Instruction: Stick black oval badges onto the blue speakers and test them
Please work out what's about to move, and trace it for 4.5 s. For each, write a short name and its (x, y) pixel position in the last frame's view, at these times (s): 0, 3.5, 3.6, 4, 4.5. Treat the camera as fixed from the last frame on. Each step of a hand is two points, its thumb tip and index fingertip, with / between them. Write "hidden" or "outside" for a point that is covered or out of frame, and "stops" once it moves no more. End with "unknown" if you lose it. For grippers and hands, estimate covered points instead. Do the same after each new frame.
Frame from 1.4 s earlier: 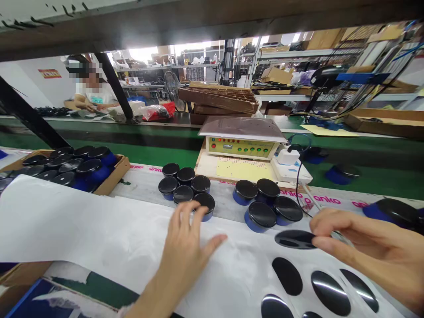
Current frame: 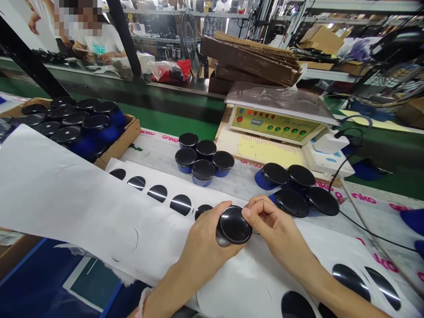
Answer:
blue speaker with black top: (223, 163) (266, 264) stops
black oval badge: hidden hidden outside (284, 264) (281, 263)
left hand: (240, 241)/(230, 204) (272, 281)/(277, 239) (274, 284)/(273, 232) (282, 289)/(267, 224) (279, 287)/(269, 226)

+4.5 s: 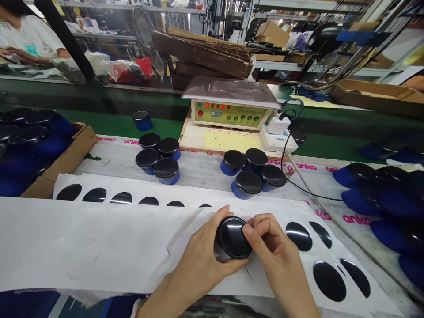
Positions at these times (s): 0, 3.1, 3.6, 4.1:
blue speaker with black top: (232, 239) (143, 106) (132, 117) (132, 117)
left hand: (240, 258)/(228, 207) (151, 101)/(145, 91) (220, 134)/(224, 127) (237, 174)/(244, 148)
right hand: (247, 225)/(256, 243) (351, 81)/(359, 83) unknown

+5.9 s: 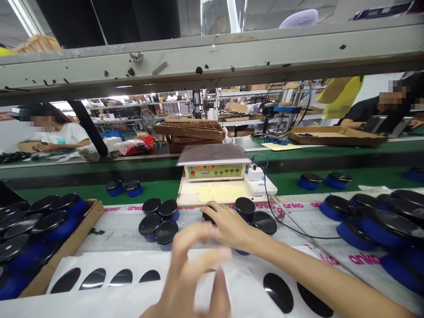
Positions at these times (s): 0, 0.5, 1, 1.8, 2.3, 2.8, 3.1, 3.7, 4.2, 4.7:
blue speaker with black top: (209, 217) (210, 218) (210, 217) (210, 217) (210, 218) (200, 213) (199, 214) (201, 211) (202, 215) (202, 215)
blue speaker with black top: hidden hidden hidden hidden hidden (296, 180) (301, 174) (360, 196) (349, 181) (360, 204)
left hand: (200, 283)/(204, 255) (214, 227)/(216, 207) (213, 228)/(216, 207) (213, 228)/(216, 206) (213, 227)/(216, 206) (204, 218)/(203, 203) (205, 218)/(202, 203) (205, 219)/(203, 202) (356, 247)/(343, 236) outside/(382, 307)
right hand: (205, 227)/(200, 215) (234, 167)/(234, 159) unknown

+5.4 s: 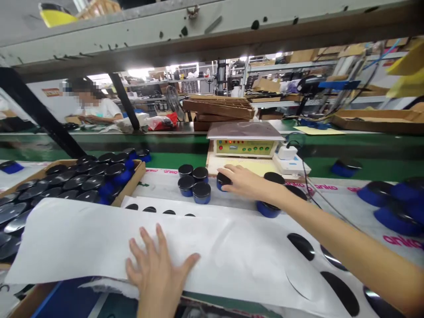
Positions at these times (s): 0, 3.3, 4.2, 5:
blue speaker with black top: (224, 180) (242, 219) (236, 235) (236, 228)
black oval badge: hidden (275, 228) (239, 231) (253, 238)
left hand: (193, 249)/(166, 228) (244, 229)/(248, 199) (243, 255)/(243, 219) unknown
right hand: (225, 187)/(218, 174) (283, 222)/(288, 234) (251, 225)/(255, 237) (272, 230)/(279, 241)

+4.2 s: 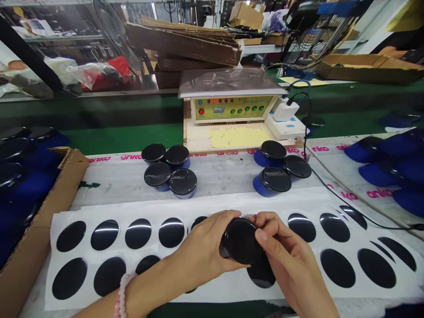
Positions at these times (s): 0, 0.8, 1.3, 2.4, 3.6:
black oval badge: (244, 241) (272, 262) (290, 243) (240, 242) (241, 237)
right hand: (260, 231)/(266, 245) (304, 251)/(311, 261) (307, 229)/(307, 243) (253, 230)/(261, 247) (277, 198)/(286, 192)

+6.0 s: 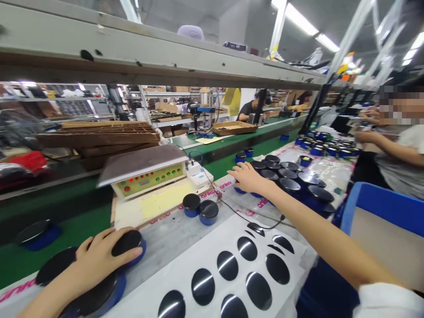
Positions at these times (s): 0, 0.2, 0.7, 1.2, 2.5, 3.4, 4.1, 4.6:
blue speaker with black top: hidden (128, 246) (129, 244) (166, 274) (175, 283) (195, 310) stops
black oval badge: hidden hidden (200, 292) (208, 279) (210, 284) (222, 278) (195, 306) (192, 305)
right hand: (229, 185)/(226, 177) (201, 209)/(195, 196) (209, 294)/(192, 312) (209, 279)/(204, 291) (216, 286)/(206, 292) (230, 268)/(238, 269) (202, 282)/(212, 296) (199, 282)/(210, 297)

